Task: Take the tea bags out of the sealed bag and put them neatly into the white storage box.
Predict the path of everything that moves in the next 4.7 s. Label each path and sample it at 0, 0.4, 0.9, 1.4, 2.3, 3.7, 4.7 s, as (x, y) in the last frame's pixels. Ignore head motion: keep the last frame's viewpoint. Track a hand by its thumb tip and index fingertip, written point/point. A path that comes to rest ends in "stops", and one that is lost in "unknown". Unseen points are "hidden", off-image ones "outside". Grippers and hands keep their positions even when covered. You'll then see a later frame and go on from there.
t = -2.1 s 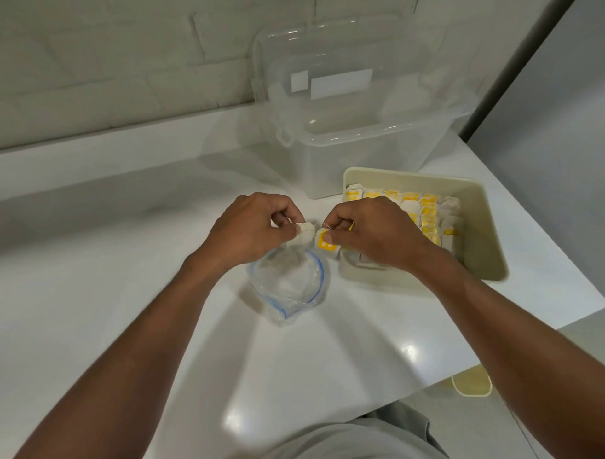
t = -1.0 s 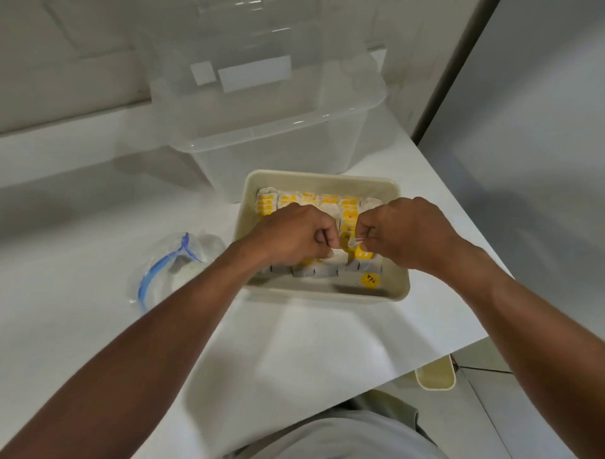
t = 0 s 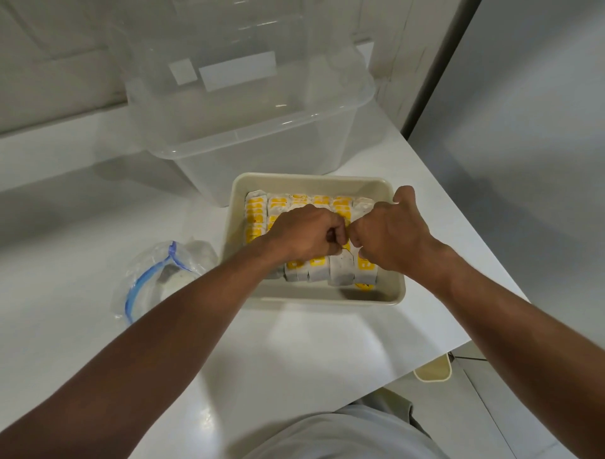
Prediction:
clear zip bag with blue seal: (165, 279) (165, 279) (165, 279) (165, 279) (165, 279) (167, 298) (164, 305)
left hand: (341, 247)/(342, 239) (331, 277)/(313, 245) (330, 273)/(312, 242) (283, 227)/(276, 210) (272, 251)/(275, 221) (167, 320)/(162, 290) (158, 294)/(166, 271)
right hand: (367, 233)/(370, 240) (333, 269)/(339, 259) (352, 253)/(352, 250) (315, 274)/(321, 262) (286, 261)/(302, 246) (182, 315)/(178, 300) (169, 289)/(176, 289)

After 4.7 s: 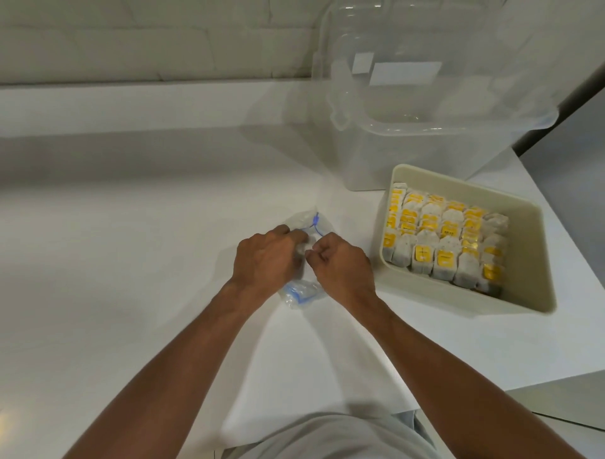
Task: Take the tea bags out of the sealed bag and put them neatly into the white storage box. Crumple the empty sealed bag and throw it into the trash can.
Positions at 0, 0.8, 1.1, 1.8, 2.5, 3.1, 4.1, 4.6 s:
clear zip bag with blue seal: (304, 263) (318, 257) stops
white tea bag: hidden (316, 225) (331, 221) (428, 216) (397, 254) (392, 257) (384, 255) (384, 255)
off-white storage box: (463, 240) (463, 240) (463, 240) (463, 240) (463, 240) (460, 239) (445, 221) (455, 224)
left hand: (302, 252)/(307, 233) (317, 247)/(308, 243) (332, 241)/(322, 240) (424, 238)/(400, 229) (401, 236)/(411, 227) (383, 234)/(387, 219) (372, 227)/(370, 208) (309, 250)/(303, 231)
right hand: (312, 249)/(315, 251) (315, 225)/(318, 223) (337, 216)/(338, 215) (433, 213)/(439, 208) (403, 250)/(401, 243) (395, 250)/(391, 248) (376, 236)/(393, 232) (315, 226)/(304, 188)

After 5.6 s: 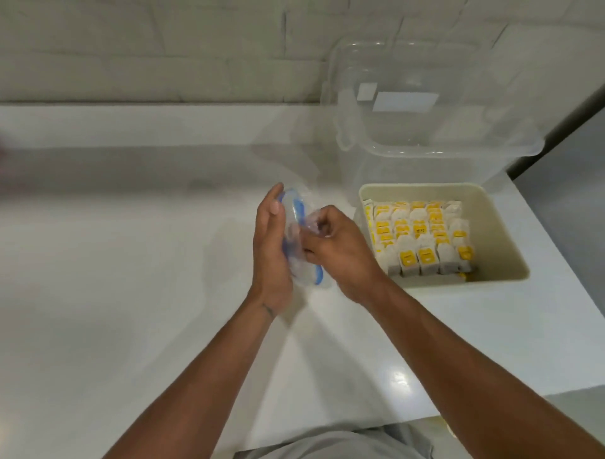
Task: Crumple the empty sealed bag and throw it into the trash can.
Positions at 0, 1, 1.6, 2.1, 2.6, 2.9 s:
clear zip bag with blue seal: (301, 241) (470, 263) outside (550, 438) (484, 423) (476, 406)
left hand: (281, 201)/(290, 191) (443, 228)/(429, 198) outside outside (497, 411)/(485, 402) (483, 397)/(473, 391)
right hand: (292, 228)/(308, 229) (485, 206)/(477, 229) outside outside/(564, 442) (490, 421)/(482, 421) (487, 406)/(477, 410)

